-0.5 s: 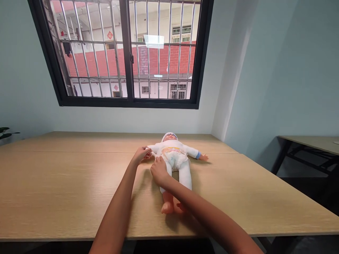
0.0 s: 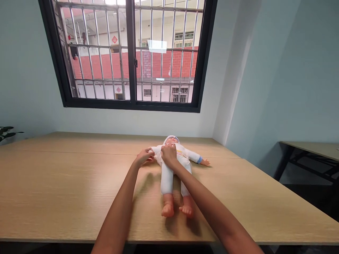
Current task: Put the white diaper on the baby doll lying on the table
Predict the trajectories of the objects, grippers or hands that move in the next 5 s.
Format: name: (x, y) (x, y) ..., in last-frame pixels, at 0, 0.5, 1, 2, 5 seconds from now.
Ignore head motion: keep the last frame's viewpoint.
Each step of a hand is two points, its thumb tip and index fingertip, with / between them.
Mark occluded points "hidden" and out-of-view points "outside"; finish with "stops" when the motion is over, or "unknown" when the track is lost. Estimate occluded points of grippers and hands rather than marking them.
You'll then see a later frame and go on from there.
left hand: (156, 155)/(155, 155) (159, 156)/(156, 155) (168, 151)/(164, 153) (175, 156)/(170, 155) unknown
right hand: (163, 151)/(162, 153) (161, 160)/(164, 162) (160, 162)/(163, 153) (174, 153)/(174, 154) (175, 154)/(173, 152)

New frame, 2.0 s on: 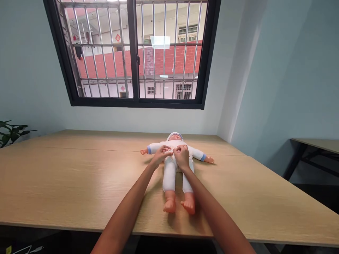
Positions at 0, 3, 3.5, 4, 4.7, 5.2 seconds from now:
right hand: (176, 150)/(177, 151) (177, 150)/(175, 148) (179, 148)/(178, 143) (180, 148)/(180, 144) (189, 145)/(189, 146) (189, 153)/(190, 161)

